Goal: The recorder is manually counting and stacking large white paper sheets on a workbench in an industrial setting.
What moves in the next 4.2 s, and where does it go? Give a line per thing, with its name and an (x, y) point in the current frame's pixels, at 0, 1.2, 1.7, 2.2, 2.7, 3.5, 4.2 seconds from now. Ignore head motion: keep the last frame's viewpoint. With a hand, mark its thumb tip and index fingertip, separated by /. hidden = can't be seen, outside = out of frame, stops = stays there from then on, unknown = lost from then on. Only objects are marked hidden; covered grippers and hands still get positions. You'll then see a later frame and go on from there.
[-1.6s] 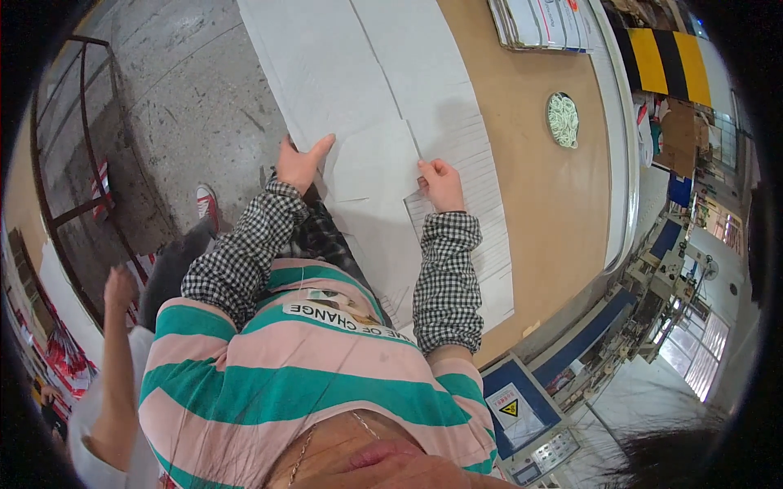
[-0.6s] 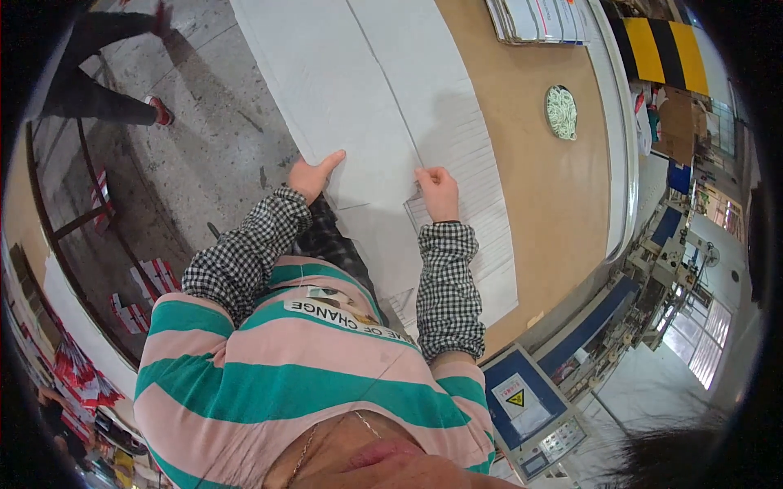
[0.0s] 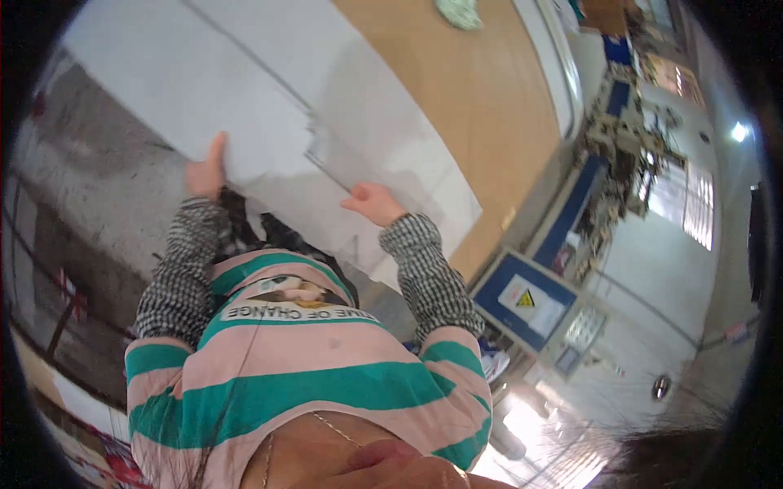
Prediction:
fanned stack of large white paper sheets: (288, 116) (284, 125) (288, 129) (293, 127) (294, 115) (283, 86) (287, 87)
left hand: (221, 135)/(213, 140) (192, 125)/(179, 143) (188, 126)/(181, 142) (192, 124)/(183, 138) (215, 126)/(209, 144) (239, 134)/(235, 154) (240, 131)/(237, 151)
right hand: (344, 204)/(355, 198) (433, 177)/(455, 166) (442, 202)/(465, 199) (458, 187)/(465, 191) (382, 135)/(383, 138) (309, 106)/(321, 108) (317, 111)/(328, 120)

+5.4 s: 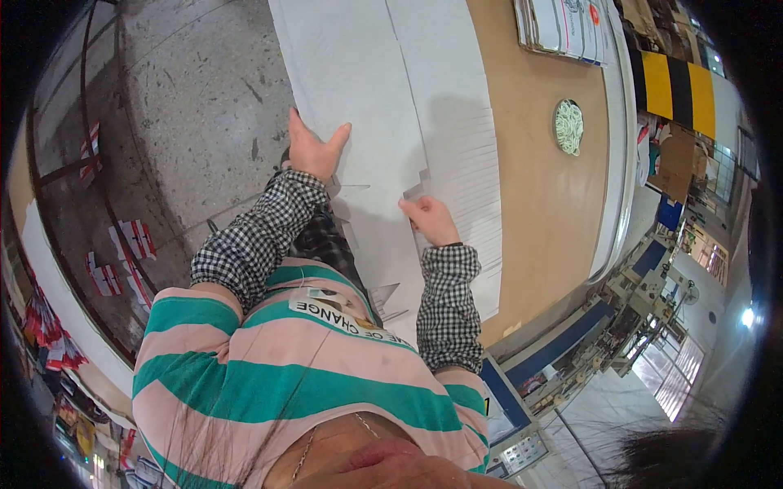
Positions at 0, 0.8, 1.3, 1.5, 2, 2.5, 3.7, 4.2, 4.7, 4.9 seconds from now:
fanned stack of large white paper sheets: (401, 134) (404, 141) (405, 147) (403, 145) (411, 153) (397, 163) (366, 158) (378, 143) (398, 116) (394, 105)
left hand: (345, 128)/(292, 107) (346, 125)/(290, 103) (346, 122)/(291, 103) (343, 120)/(289, 101) (351, 127)/(305, 104) (326, 107)/(278, 85) (350, 288)/(351, 294) (332, 244)/(339, 247) (332, 184)/(333, 182) (325, 149)/(324, 145)
right hand: (406, 199)/(413, 212) (403, 222)/(414, 230) (400, 221)/(412, 227) (400, 219)/(413, 226) (408, 220)/(419, 229) (493, 256)/(495, 259) (492, 237)/(494, 243) (493, 215)/(497, 219) (497, 168)/(503, 177) (489, 134)/(496, 144)

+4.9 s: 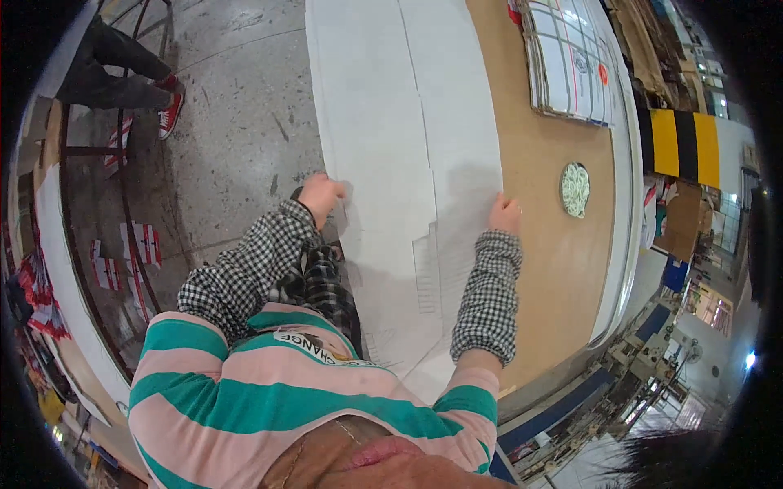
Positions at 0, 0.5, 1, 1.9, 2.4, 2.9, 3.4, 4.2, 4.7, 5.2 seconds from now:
fanned stack of large white paper sheets: (414, 159) (418, 138) (411, 113) (408, 57) (393, 28) (395, 3) outside outside outside outside
left hand: (344, 191)/(344, 188) (349, 162)/(352, 155) (352, 146)/(348, 140) (344, 59)/(337, 66) (332, 15)/(327, 27) outside/(321, 4) outside outside outside outside
right hand: (500, 195)/(506, 205) (502, 166)/(509, 179) (419, 102)/(435, 113) (491, 69)/(503, 86) (476, 38)/(490, 54) (470, 17)/(485, 34) outside/(486, 11) outside outside outside

